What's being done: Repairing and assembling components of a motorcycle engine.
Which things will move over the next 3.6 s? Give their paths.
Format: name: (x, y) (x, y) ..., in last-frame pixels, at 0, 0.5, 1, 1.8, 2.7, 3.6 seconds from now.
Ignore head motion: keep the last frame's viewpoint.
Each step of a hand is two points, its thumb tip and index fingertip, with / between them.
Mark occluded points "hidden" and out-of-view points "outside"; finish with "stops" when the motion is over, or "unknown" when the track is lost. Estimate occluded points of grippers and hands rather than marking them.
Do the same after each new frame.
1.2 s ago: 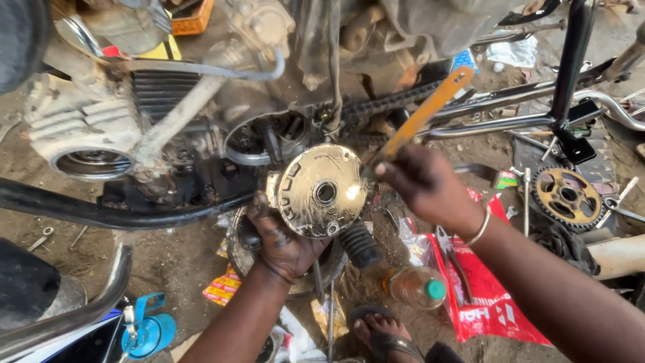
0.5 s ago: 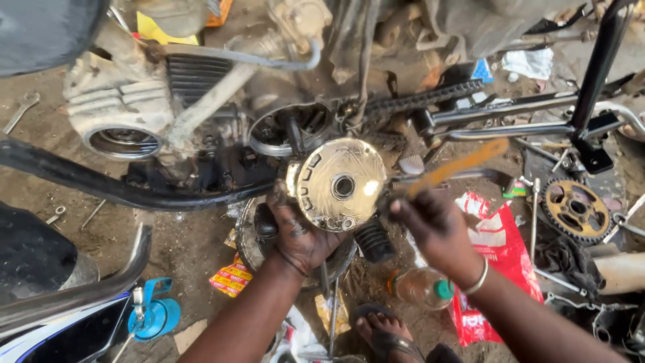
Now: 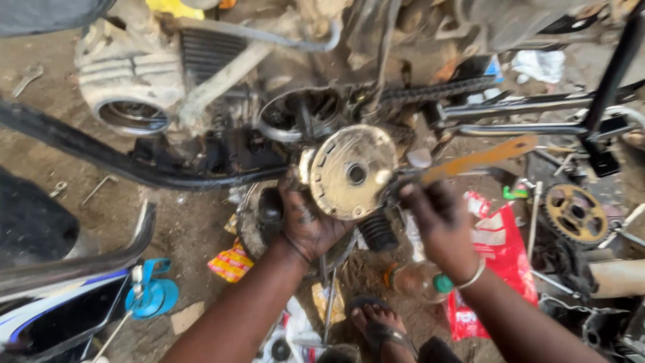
round metal engine cover plate: (353, 173) (357, 179) (364, 173) (362, 179) stops
orange-handled brush: (459, 164) (459, 162) (467, 157) (415, 269) (452, 257) (443, 267)
left hand: (288, 166)/(354, 154) (297, 167)/(356, 161) (298, 174)/(357, 164) (321, 179)/(364, 163) (301, 180)/(358, 159) (292, 178)/(345, 162)
right hand: (405, 198)/(411, 208) (406, 191)/(415, 196) (408, 187)/(406, 189) (395, 233)/(383, 215) (413, 230)/(404, 210) (421, 269)/(414, 254)

